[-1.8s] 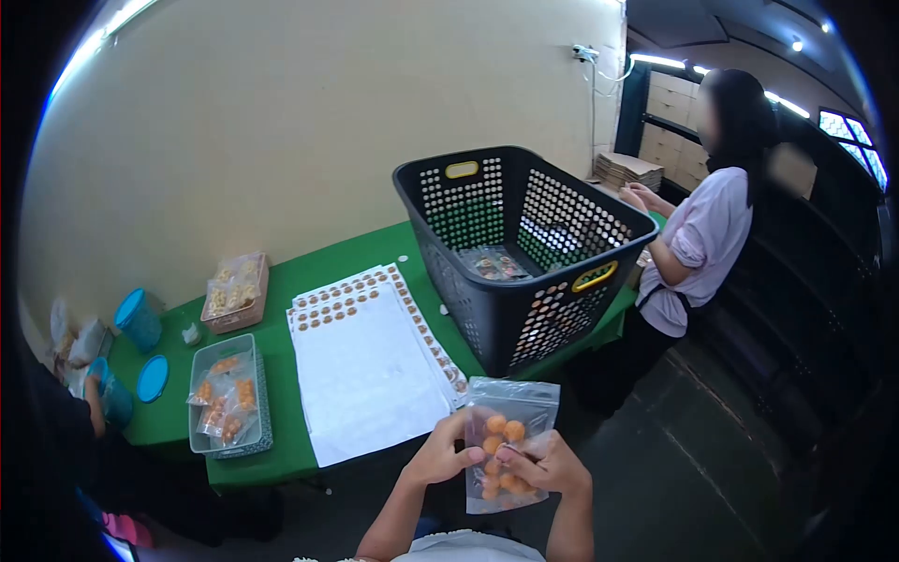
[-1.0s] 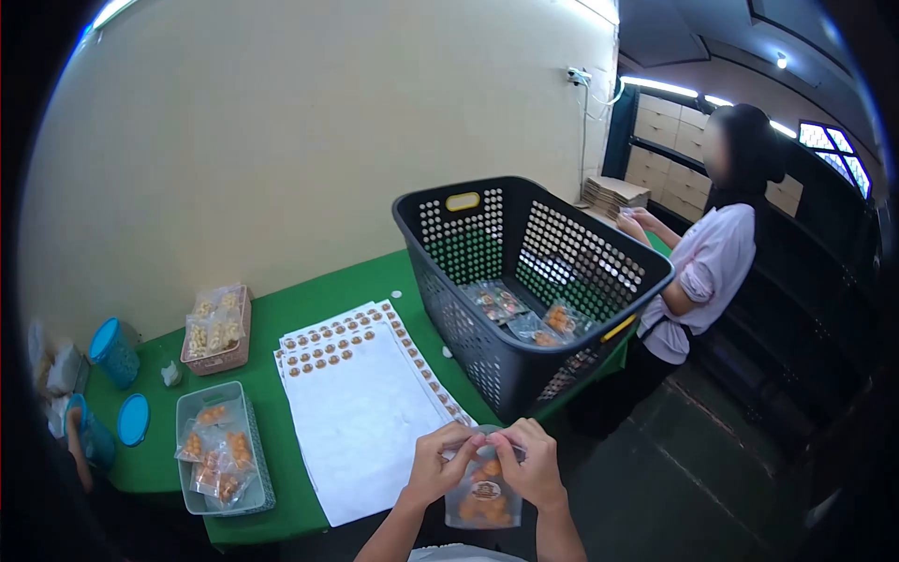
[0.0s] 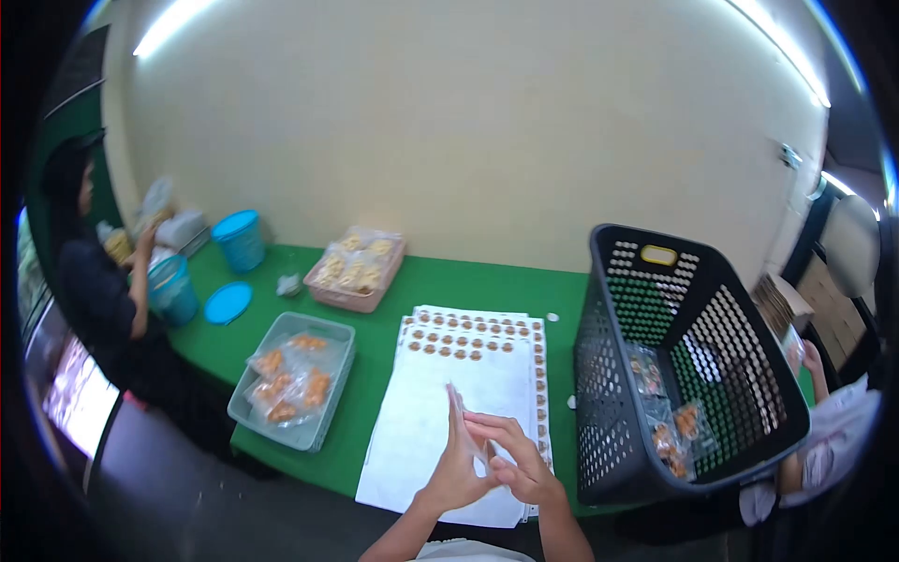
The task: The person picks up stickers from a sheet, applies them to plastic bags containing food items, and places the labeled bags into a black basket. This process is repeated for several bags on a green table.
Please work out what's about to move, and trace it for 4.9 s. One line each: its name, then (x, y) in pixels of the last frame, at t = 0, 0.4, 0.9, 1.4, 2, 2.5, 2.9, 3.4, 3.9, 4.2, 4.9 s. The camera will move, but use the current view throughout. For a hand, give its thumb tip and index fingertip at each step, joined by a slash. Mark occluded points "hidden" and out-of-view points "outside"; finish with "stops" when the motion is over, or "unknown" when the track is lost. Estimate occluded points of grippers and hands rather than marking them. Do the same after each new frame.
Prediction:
clear zip bag of orange snack balls: (471, 438) (463, 490) (443, 509) (418, 448) (493, 485) (711, 421) (666, 438) (666, 438) (666, 438) (666, 438) hidden
clear zip bag of orange snack balls: (277, 399) (277, 399) (277, 399) (277, 399) (277, 399) (277, 399) (277, 399) (277, 399) (275, 396) (283, 370) (285, 427)
left hand: (504, 460)/(453, 397) (466, 503)/(463, 490) (448, 510)/(434, 504) (434, 494)/(401, 456) (417, 502)/(401, 465) (348, 483)/(355, 471) (295, 488)/(306, 479) (301, 410)/(297, 409) (299, 389)/(293, 388) (277, 421)/(268, 413) (287, 477)/(263, 449)
right hand: (487, 458)/(474, 433) (493, 493)/(465, 474) (486, 511)/(476, 508) (485, 482)/(476, 450) (517, 538)/(510, 519) (754, 438)/(765, 412) outside (515, 558)/(499, 541) (511, 516)/(510, 504) (498, 428)/(501, 419) (477, 355)/(477, 349)

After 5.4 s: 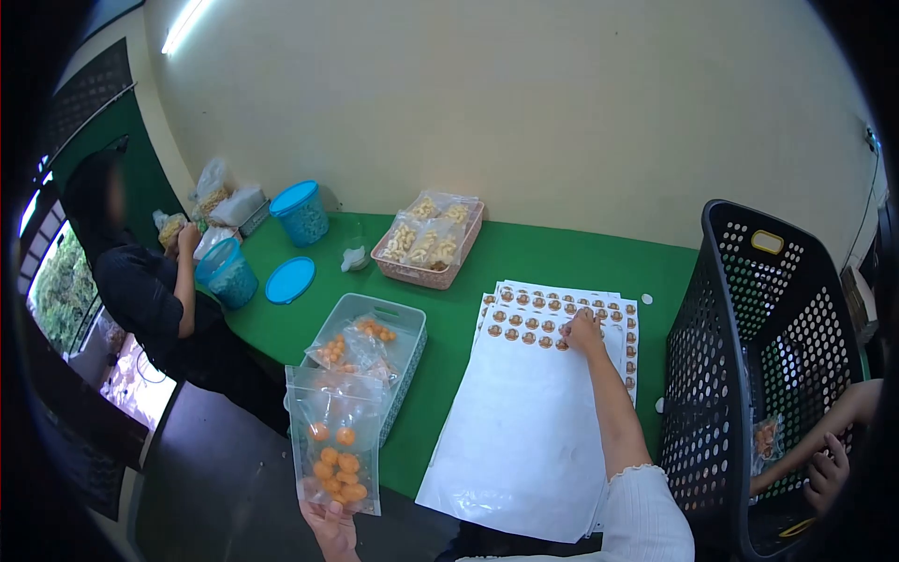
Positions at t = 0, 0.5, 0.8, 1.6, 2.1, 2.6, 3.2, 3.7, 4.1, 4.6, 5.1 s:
clear zip bag of orange snack balls: (334, 441) (342, 442) (364, 436) (518, 492) (563, 527) (548, 530) (540, 527) (547, 525) (540, 513) (551, 525) (545, 525)
round brown logo sticker: (562, 344) (562, 344) (561, 367) (536, 549) outside outside outside (543, 557) (539, 522) (547, 529) (545, 528)
left hand: (335, 502)/(311, 471) (343, 500)/(320, 470) (357, 495)/(334, 464) (509, 556)/(495, 509) outside/(533, 537) outside/(519, 541) outside/(514, 539) outside/(519, 534) outside/(510, 529) outside/(513, 526) (493, 538)/(493, 505)
right hand: (565, 336)/(566, 336) (565, 334)/(568, 334) (563, 343)/(564, 336) (565, 539)/(571, 534) outside/(597, 557) outside/(600, 556) outside/(577, 555) (565, 552)/(576, 546) (574, 536)/(625, 515) (530, 541)/(542, 500) (529, 531)/(542, 504)

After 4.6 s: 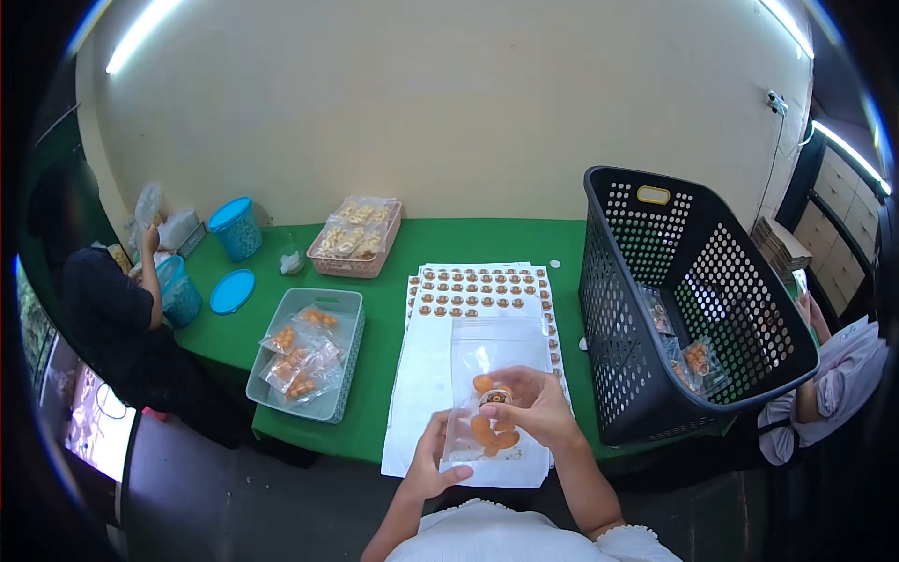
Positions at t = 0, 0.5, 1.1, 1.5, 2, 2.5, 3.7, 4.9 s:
clear zip bag of orange snack balls: (496, 389) (493, 396) (519, 397) (545, 415) (565, 433) (573, 410) (489, 406) (542, 414)
round brown logo sticker: (496, 402) (495, 405) (515, 412) (545, 427) (569, 443) (574, 421) (486, 416) (543, 426)
left hand: (477, 468)/(469, 417) (456, 432)/(448, 406) (487, 408)/(481, 377) (538, 400)/(537, 394) (559, 418)/(553, 422) (566, 429)/(556, 418) (474, 418)/(466, 425) (543, 444)/(528, 426)
right hand: (485, 409)/(484, 378) (483, 409)/(486, 387) (509, 407)/(510, 390) (559, 397)/(539, 409) (575, 410)/(556, 424) (584, 393)/(567, 405) (499, 418)/(498, 403) (561, 431)/(553, 406)

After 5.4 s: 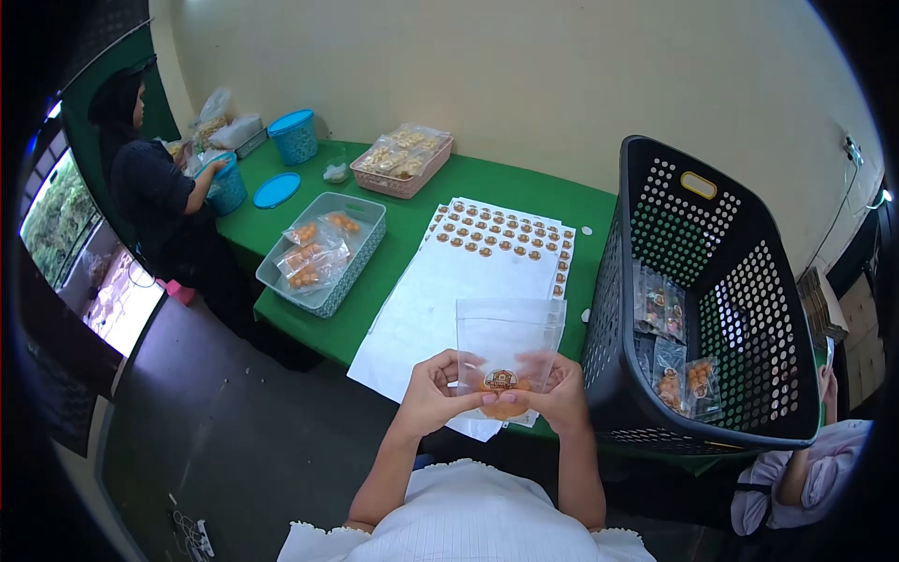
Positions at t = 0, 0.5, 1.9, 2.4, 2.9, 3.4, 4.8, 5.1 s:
clear zip bag of orange snack balls: (507, 361) (498, 357) (446, 325) (462, 333) (480, 348) (485, 349) (439, 358) (448, 372)
round brown logo sticker: (501, 381) (497, 371) (433, 340) (451, 345) (479, 356) (485, 361) (434, 366) (443, 381)
left hand: (494, 400)/(484, 368) (486, 391)/(478, 368) (426, 352)/(432, 332) (446, 351)/(449, 342) (475, 365)/(474, 352) (481, 365)/(482, 354) (432, 361)/(437, 360) (440, 382)/(448, 375)
right hand: (504, 393)/(514, 360) (502, 389)/(508, 357) (442, 355)/(464, 329) (456, 359)/(468, 338) (486, 365)/(487, 352) (491, 373)/(492, 358) (438, 370)/(442, 366) (444, 388)/(450, 382)

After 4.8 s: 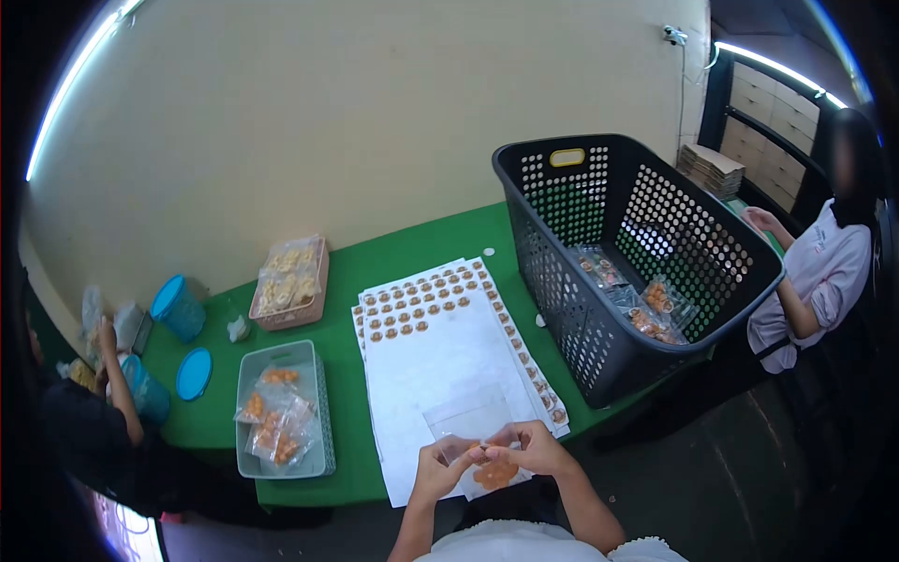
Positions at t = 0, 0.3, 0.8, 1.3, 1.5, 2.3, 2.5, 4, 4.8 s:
clear zip bag of orange snack balls: (480, 443) (499, 447) (591, 454) (656, 463) (678, 460) (680, 466) (655, 466) (513, 437) (577, 428)
round brown logo sticker: (482, 451) (501, 456) (590, 462) (655, 471) (678, 467) (678, 479) (652, 481) (516, 455) hidden
left hand: (479, 449)/(478, 445) (501, 459)/(498, 449) (594, 476)/(587, 457) (657, 473)/(650, 464) (678, 466)/(669, 466) (685, 446)/(679, 445) (662, 450)/(659, 447) (499, 437)/(508, 422) (564, 428)/(547, 402)
right hand: (490, 452)/(487, 446) (508, 460)/(505, 453) (599, 465)/(594, 458) (663, 475)/(657, 467) (685, 474)/(678, 465) (683, 482)/(678, 474) (658, 485)/(653, 472) (531, 437)/(516, 417) (589, 421)/(569, 410)

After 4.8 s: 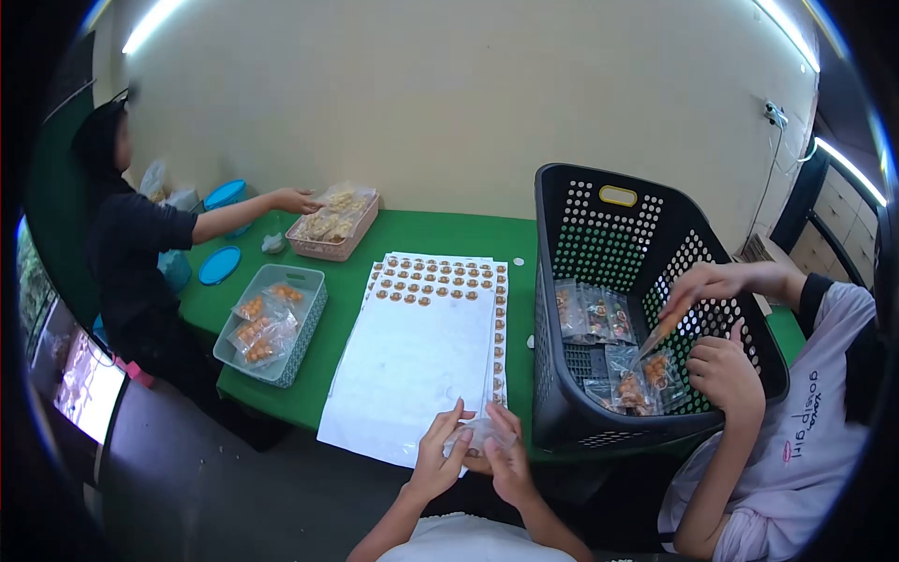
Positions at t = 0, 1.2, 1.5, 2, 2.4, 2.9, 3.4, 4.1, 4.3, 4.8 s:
clear zip bag of orange snack balls: (478, 440) (483, 443) (468, 441) (459, 435) (475, 444) (481, 445) (474, 452) (393, 405) (403, 419) (425, 422)
round brown logo sticker: hidden (485, 450) (468, 452) (458, 443) (469, 451) (473, 449) hidden hidden hidden hidden
left hand: (468, 434)/(464, 402) (481, 431)/(481, 426) (468, 425)/(468, 424) (461, 416)/(459, 416) (480, 427)/(479, 423) (498, 408)/(495, 408) (461, 452)/(461, 449) (427, 448)/(390, 394) (395, 425)/(406, 415) (419, 417)/(419, 410)
right hand: (488, 438)/(479, 419) (492, 428)/(491, 422) (482, 432)/(478, 423) (476, 429)/(479, 425) (489, 459)/(499, 459) (494, 474)/(500, 469) (495, 422)/(508, 427) (411, 447)/(407, 425) (435, 421)/(459, 381) (434, 424)/(449, 425)

